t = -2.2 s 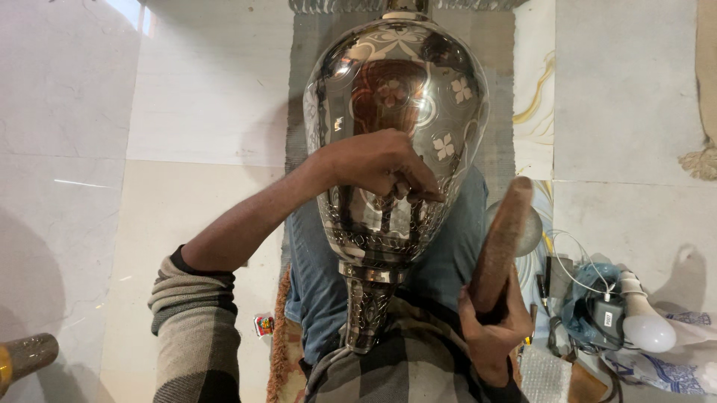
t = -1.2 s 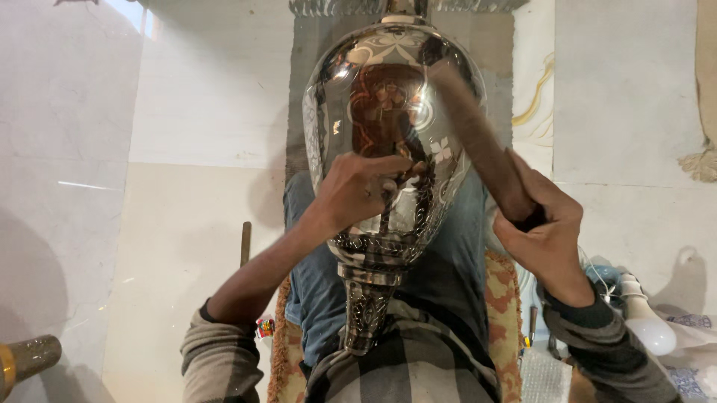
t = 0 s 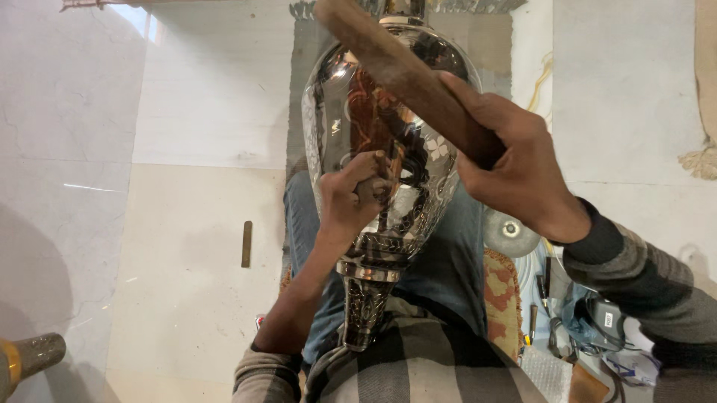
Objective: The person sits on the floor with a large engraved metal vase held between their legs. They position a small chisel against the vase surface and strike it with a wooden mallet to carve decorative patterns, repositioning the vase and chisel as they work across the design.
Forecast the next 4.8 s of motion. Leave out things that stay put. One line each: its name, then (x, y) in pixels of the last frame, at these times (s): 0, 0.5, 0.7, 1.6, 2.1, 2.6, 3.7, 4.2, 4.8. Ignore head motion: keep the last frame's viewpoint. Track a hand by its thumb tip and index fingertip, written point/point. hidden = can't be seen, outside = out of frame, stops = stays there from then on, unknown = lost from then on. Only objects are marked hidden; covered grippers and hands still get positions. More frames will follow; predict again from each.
wooden mallet stick: (412, 85) (441, 103) (459, 111) (460, 222) (515, 257) (465, 249) (495, 237) (463, 169) (406, 116)
small metal chisel: (381, 168) (387, 167) (392, 165) (401, 187) (409, 201) (415, 161) (419, 190) (401, 168) (372, 166)
left hand: (377, 180)/(380, 154) (377, 177)/(390, 161) (377, 188)/(394, 159) (388, 193)/(426, 188) (383, 197)/(422, 199) (402, 176)/(427, 152) (390, 184)/(436, 186) (374, 178)/(404, 157) (360, 184)/(362, 156)
right hand: (469, 155)/(445, 80) (498, 179)/(463, 109) (490, 176)/(479, 107) (475, 268)/(495, 233) (468, 281)/(498, 258) (442, 291)/(470, 256) (473, 270)/(497, 235) (503, 206)/(503, 151) (472, 165)/(436, 99)

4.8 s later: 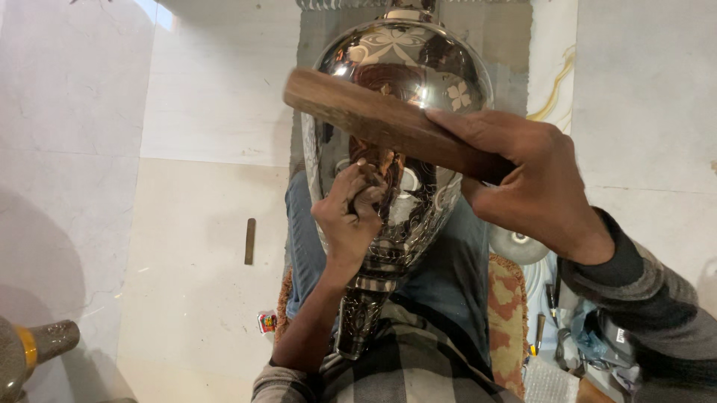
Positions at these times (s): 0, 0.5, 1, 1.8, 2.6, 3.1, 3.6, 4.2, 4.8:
wooden mallet stick: (401, 127) (389, 116) (456, 165) (460, 198) (475, 251) (472, 247) (510, 249) (493, 109) (498, 250)
small metal chisel: (371, 172) (388, 170) (388, 177) (406, 187) (410, 163) (428, 181) (428, 189) (390, 165) (386, 138)
left hand: (357, 190)/(360, 162) (369, 186)/(381, 159) (374, 197)/(398, 160) (377, 200)/(417, 181) (381, 171)/(421, 154) (393, 183)/(438, 174) (396, 183)/(441, 180) (377, 190)/(390, 155) (390, 159)/(393, 133)
right hand: (473, 180)/(433, 109) (466, 169)/(425, 106) (499, 197)/(471, 137) (493, 245)/(502, 193) (464, 298)/(483, 253) (461, 294)/(484, 251) (477, 275)/(507, 242) (515, 196)/(498, 124) (471, 286)/(473, 276)

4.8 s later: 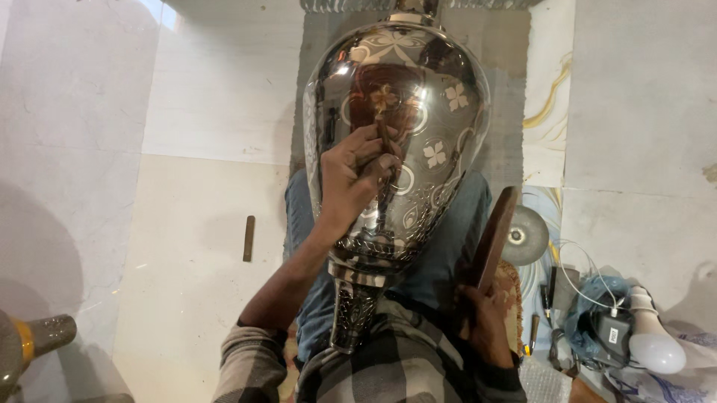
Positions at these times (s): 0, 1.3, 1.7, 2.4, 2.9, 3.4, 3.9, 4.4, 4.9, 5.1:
wooden mallet stick: (492, 252) (475, 82) (363, 99) (331, 102) (334, 99) (364, 96) (386, 131) (492, 138) (467, 216) (511, 201)
small metal chisel: (384, 139) (401, 152) (379, 159) (372, 174) (372, 165) (387, 157) (392, 168) (395, 142) (425, 157) (430, 163)
left hand: (388, 159)/(391, 133) (383, 178)/(407, 137) (371, 170)/(371, 144) (370, 172)/(365, 160) (372, 173)/(371, 158) (379, 176)/(387, 151) (385, 178)/(394, 156) (387, 171)/(404, 146) (401, 164)/(439, 154) (402, 166)/(444, 159)
right hand: (464, 286)/(467, 276) (494, 180)/(497, 155) (454, 154)/(447, 106) (435, 150)/(431, 112) (443, 147)/(445, 116) (458, 152)/(460, 117) (465, 155)/(463, 122) (455, 208)/(465, 193) (453, 270)/(465, 262) (472, 256)/(484, 246)

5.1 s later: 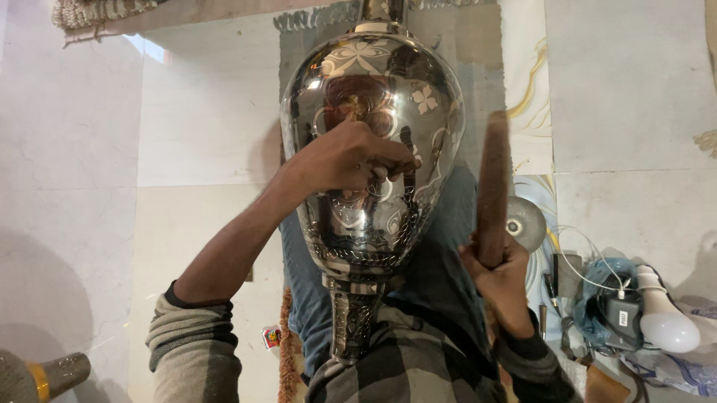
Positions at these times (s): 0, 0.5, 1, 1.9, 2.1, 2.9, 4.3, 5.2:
wooden mallet stick: (493, 193) (409, 135) (342, 132) (319, 130) (336, 126) (359, 138) (393, 87) (463, 146)
small metal chisel: (402, 166) (367, 155) (348, 168) (355, 165) (357, 162) (366, 169) (366, 168) (408, 171)
left hand: (376, 171)/(414, 160) (360, 173)/(378, 140) (347, 179)/(346, 164) (347, 178)/(355, 158) (350, 173)/(362, 155) (364, 184)/(374, 147) (358, 184)/(358, 156) (380, 196)/(409, 165)
right hand: (462, 252)/(473, 241) (474, 182)/(471, 150) (427, 152)/(417, 113) (407, 146)/(403, 113) (418, 145)/(405, 92) (440, 158)/(438, 122) (452, 166)/(455, 139) (472, 217)/(477, 198)

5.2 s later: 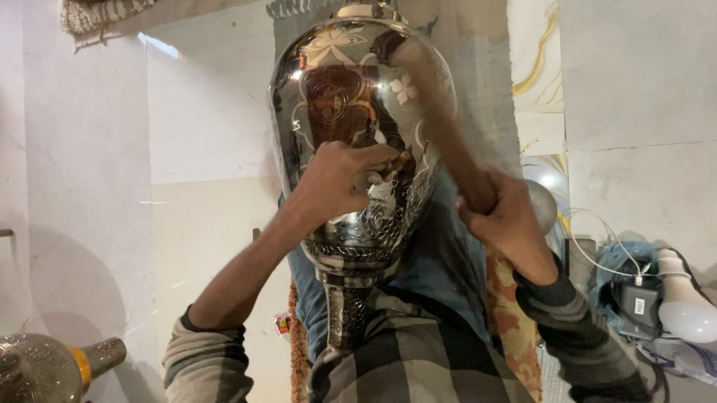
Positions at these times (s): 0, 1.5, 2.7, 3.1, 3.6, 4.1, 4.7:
wooden mallet stick: (450, 132) (420, 129) (404, 129) (470, 124) (488, 207) (432, 139) (380, 123)
small metal chisel: (391, 162) (375, 158) (370, 150) (393, 159) (403, 172) (378, 147) (362, 152)
left hand: (363, 189)/(391, 156) (351, 192)/(377, 149) (360, 182)/(376, 138) (364, 173)/(396, 150) (370, 169)/(418, 165) (364, 169)/(384, 137) (355, 180)/(366, 136)
right hand: (461, 206)/(467, 186) (464, 197)/(476, 176) (462, 185)/(469, 159) (472, 202)/(482, 189) (455, 249)/(465, 245) (477, 195)/(481, 168) (456, 169)/(453, 138)

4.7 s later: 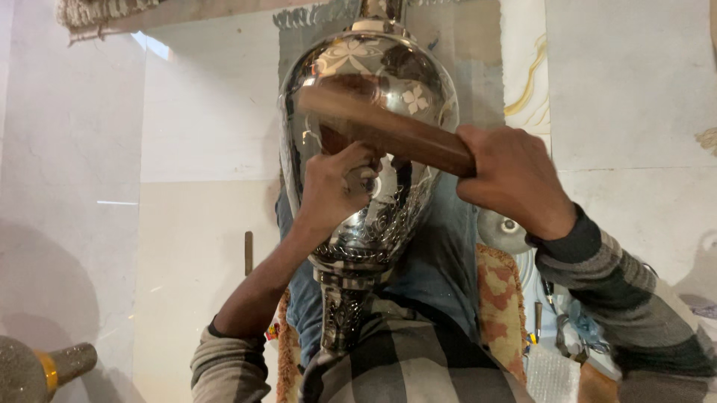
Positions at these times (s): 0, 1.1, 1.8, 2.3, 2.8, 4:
wooden mallet stick: (390, 132) (378, 122) (453, 165) (455, 237) (521, 169) (480, 232)
small metal chisel: (371, 158) (364, 152) (385, 154) (370, 138) (393, 152) (408, 192)
left hand: (362, 185)/(376, 143) (359, 174)/(372, 140) (363, 163)/(389, 138) (362, 156)/(380, 129) (373, 166)/(401, 145) (388, 183)/(418, 193)
right hand: (459, 178)/(458, 150) (453, 168)/(450, 138) (495, 219)/(499, 201) (425, 273)/(435, 262) (463, 234)/(477, 220) (432, 271)/(444, 264)

